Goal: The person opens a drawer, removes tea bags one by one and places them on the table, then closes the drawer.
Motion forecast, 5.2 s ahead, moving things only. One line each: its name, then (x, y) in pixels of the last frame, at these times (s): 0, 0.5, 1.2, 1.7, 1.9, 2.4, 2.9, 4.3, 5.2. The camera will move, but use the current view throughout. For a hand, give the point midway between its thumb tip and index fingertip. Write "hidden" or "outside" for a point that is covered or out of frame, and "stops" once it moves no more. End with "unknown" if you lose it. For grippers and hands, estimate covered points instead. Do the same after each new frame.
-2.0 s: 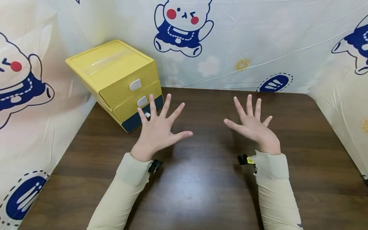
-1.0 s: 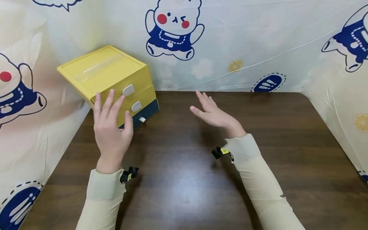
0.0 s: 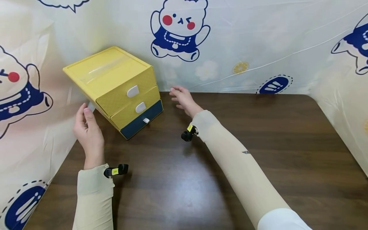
yellow three-drawer cabinet: (118, 91) (118, 91) (119, 90) (121, 91) (123, 91) (133, 91) (151, 96) (191, 93) (209, 92)
yellow drawer with white handle: (129, 92) (129, 92) (129, 91) (130, 93) (132, 94) (141, 96) (157, 101) (193, 103) (210, 100)
left hand: (80, 105) (91, 107) (99, 108) (100, 108) (102, 107) (111, 108) (126, 111) (160, 104) (177, 99)
right hand: (165, 88) (152, 86) (150, 87) (152, 90) (154, 90) (164, 94) (180, 99) (214, 109) (230, 110)

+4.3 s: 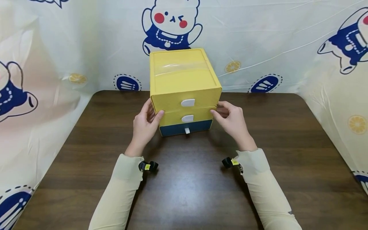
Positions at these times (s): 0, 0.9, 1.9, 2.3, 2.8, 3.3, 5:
yellow three-drawer cabinet: (184, 92) (202, 90) (202, 87) stops
yellow drawer with white handle: (186, 102) (203, 99) (203, 95) (203, 95) (203, 95) (204, 100) (206, 117)
left hand: (153, 103) (170, 98) (168, 93) (164, 85) (166, 88) stops
right hand: (207, 108) (223, 108) (228, 99) (221, 92) (202, 97) (203, 108) (212, 140)

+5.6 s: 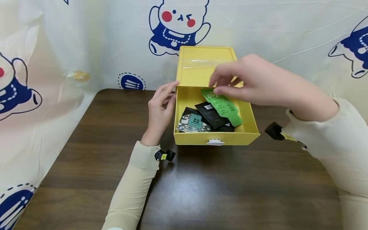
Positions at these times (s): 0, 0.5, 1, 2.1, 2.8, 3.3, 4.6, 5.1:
patterned tea bag with teal label: (194, 121) (194, 121) (194, 121) (196, 123) (193, 120) (193, 105) (267, 96) (257, 124)
right hand: (209, 94) (182, 102) (178, 109) (180, 111) (180, 104) (187, 82) (270, 85) (256, 116)

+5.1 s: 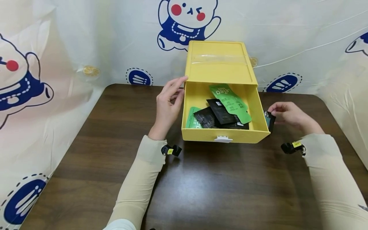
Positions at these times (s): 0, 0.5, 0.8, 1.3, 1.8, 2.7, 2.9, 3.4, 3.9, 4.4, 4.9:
patterned tea bag with teal label: (269, 121) (270, 130) stops
black tea bag with barcode: (205, 118) (205, 118) (205, 118) (205, 118) (205, 118) (206, 120) (207, 120) (208, 120) (207, 113) (205, 105) (204, 88)
right hand: (265, 114) (262, 119) (266, 109) (260, 86) (208, 81) (189, 113) (190, 115) (192, 115) (191, 100) (193, 85) (203, 64)

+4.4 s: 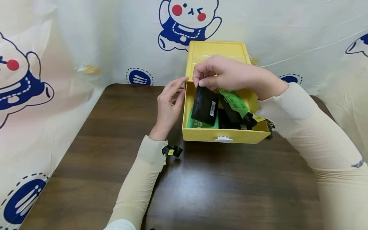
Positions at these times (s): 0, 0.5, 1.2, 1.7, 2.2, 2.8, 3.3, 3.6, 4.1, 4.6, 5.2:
black tea bag with barcode: (205, 105) (205, 88) (238, 69) (278, 71) (280, 98) (271, 125) (271, 129) (274, 133) (274, 138) stops
right hand: (194, 85) (203, 64) (243, 46) (284, 51) (282, 85) (269, 115) (268, 118) (273, 119) (271, 82) (226, 61) (189, 105)

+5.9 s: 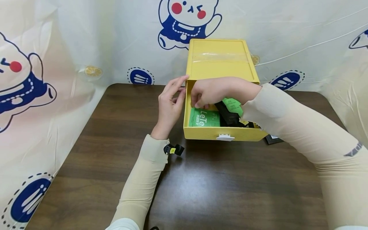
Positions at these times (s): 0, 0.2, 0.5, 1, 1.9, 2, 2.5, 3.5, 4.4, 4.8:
green LeTea tea bag: (205, 118) (205, 117) (205, 117) (207, 115) (207, 99) (206, 93) (209, 71) (277, 50) (274, 112) (273, 130)
right hand: (190, 107) (190, 108) (189, 107) (191, 102) (201, 74) (204, 67) (218, 45) (296, 30) unknown

